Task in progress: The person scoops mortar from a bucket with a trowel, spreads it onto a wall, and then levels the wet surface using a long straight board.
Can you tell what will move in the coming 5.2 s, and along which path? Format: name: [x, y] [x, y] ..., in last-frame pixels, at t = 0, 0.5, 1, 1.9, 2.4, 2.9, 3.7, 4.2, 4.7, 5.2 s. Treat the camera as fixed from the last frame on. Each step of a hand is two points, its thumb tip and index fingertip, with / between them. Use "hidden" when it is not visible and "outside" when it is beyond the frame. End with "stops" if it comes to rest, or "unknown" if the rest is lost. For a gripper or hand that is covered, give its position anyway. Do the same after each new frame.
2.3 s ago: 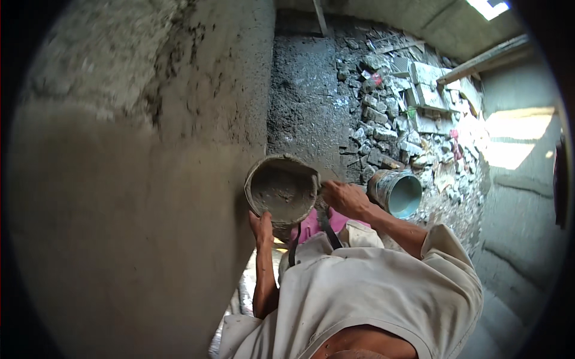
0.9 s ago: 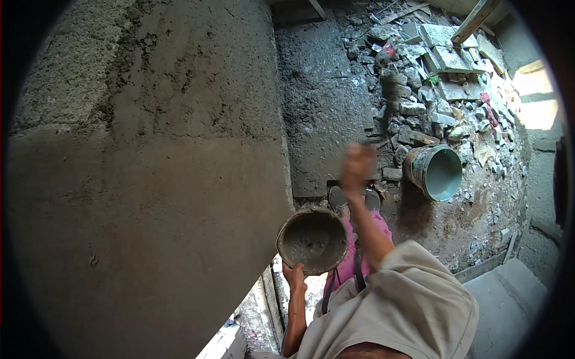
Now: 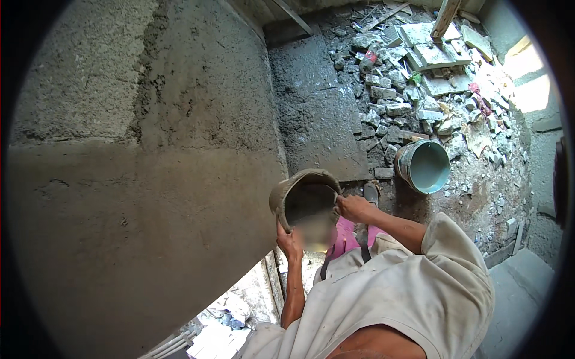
small mortar bucket: [305, 203] [315, 186] [299, 225] [292, 183] [274, 175] [287, 213] [263, 167] [281, 176] [272, 177] [276, 229]
wooden-handled trowel: [336, 205] [352, 184] [311, 136] [325, 174] [281, 159] [223, 166] [285, 158] [315, 188] [291, 180] [226, 153]
left hand: [295, 229]/[280, 214] [304, 213]/[294, 205] [292, 247]/[281, 242] [281, 204]/[269, 192] [271, 201]/[262, 197] [278, 237]/[266, 231] [237, 177]/[228, 158] [257, 184]/[250, 162] [254, 201]/[241, 195] [263, 238]/[257, 239]
right hand: [338, 208]/[344, 202] [367, 193]/[367, 202] [285, 159]/[291, 158] [329, 191]/[334, 185] [296, 173]/[298, 177] [224, 187]/[230, 175] [299, 179]/[299, 170] [316, 195]/[324, 197] [304, 196]/[303, 200] [221, 174]/[231, 166]

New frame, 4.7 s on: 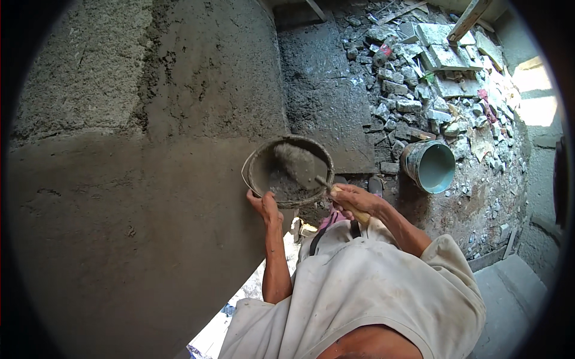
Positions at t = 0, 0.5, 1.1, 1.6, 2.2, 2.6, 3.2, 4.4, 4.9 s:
small mortar bucket: [289, 171] [290, 225] [294, 223] [290, 227] [294, 227] [293, 228] [299, 226] [312, 168] [317, 134]
wooden-handled trowel: [317, 179] [251, 148] [263, 127] [234, 153] [254, 171] [241, 162] [240, 153] [323, 176] [333, 107]
left hand: [270, 195]/[255, 188] [275, 233]/[268, 233] [279, 245]/[273, 243] [278, 242]/[270, 242] [282, 244]/[274, 243] [281, 240]/[272, 239] [285, 242]/[278, 242] [299, 181]/[300, 179] [308, 229]/[301, 226]
right hand: [332, 197]/[328, 200] [238, 168]/[249, 159] [248, 140]/[253, 146] [230, 167]/[227, 173] [241, 185]/[244, 189] [251, 171]/[241, 179] [233, 175]/[238, 167] [422, 279]/[425, 274] [425, 221]/[424, 216]

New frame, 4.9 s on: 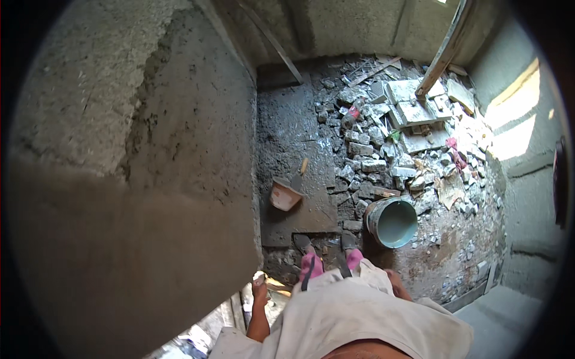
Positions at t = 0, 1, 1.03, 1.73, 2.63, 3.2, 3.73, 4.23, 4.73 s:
long straight screed board: [268, 36] [268, 36] [268, 36] [268, 36] [268, 36] [268, 36] outside [203, 62] [236, 128]
left hand: [265, 283]/[259, 279] [101, 292]/[94, 307] [98, 291]/[91, 307] [165, 246]/[158, 263] [253, 109]/[240, 108] [249, 105]/[229, 109] [256, 91]/[237, 103] [210, 7]/[192, 23] [211, 41]/[202, 52]
right hand: [380, 275]/[380, 270] [364, 201]/[362, 195] [361, 197]/[360, 191] [322, 145]/[320, 142] [329, 103]/[327, 102] [234, 4]/outside outside [224, 27]/[209, 30] [271, 65]/[253, 60]

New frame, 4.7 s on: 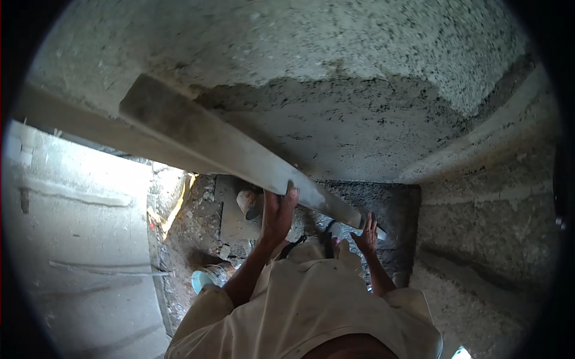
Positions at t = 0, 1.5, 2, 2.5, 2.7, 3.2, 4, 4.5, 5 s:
long straight screed board: [280, 178] [246, 123] [266, 135] [240, 80] [286, 141] [264, 101] [262, 116] [287, 156] [281, 110]
left hand: [292, 191]/[286, 170] [174, 139]/[155, 135] unknown
right hand: [353, 234]/[368, 211] [293, 135]/[281, 132] [362, 151]/[359, 152] [351, 144]/[353, 149] [349, 156]/[351, 154] [363, 136]/[363, 138] [350, 135]/[347, 135] [351, 162]/[345, 160] unknown

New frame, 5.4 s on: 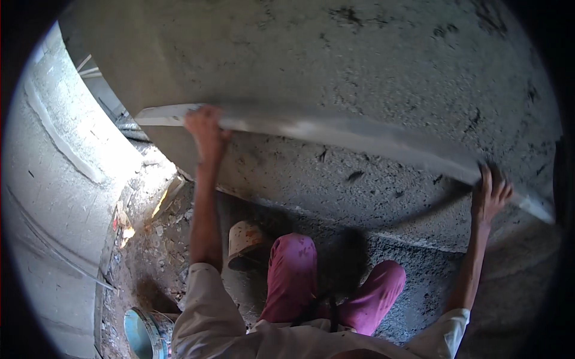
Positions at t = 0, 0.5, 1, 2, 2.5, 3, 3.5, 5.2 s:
long straight screed board: [350, 136] [381, 137] [411, 109] [447, 127] [452, 186] [420, 66] [374, 214] [366, 118]
left hand: [223, 129]/[220, 108] [256, 112]/[258, 86] [183, 100]/[176, 83] [196, 88]/[183, 78] [240, 123]/[226, 104] [205, 80]/[184, 65] [250, 177]/[242, 171] [195, 93]/[178, 73]
right hand: [484, 178]/[486, 163] [513, 201]/[518, 189] [466, 139]/[471, 133] [492, 150]/[497, 147] [479, 191]/[482, 188] [521, 146]/[540, 141] [432, 232]/[433, 230] [532, 189]/[533, 177]

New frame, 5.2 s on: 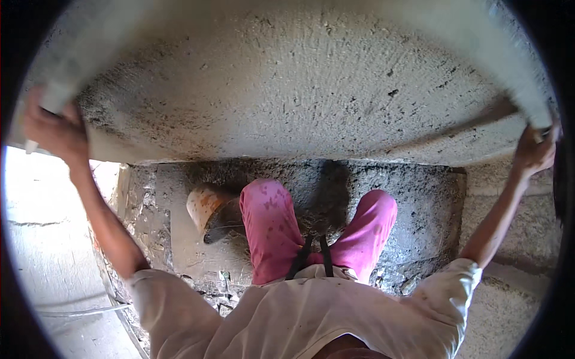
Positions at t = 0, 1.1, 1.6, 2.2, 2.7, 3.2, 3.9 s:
long straight screed board: [296, 4] [309, 162] [306, 150] [295, 119] [267, 51] hidden [371, 145]
left hand: [68, 88]/[42, 84] [226, 167]/[225, 158] [213, 157]/[214, 148] unknown
right hand: [534, 118]/[536, 106] [398, 167]/[395, 159] [414, 159]/[412, 147] unknown

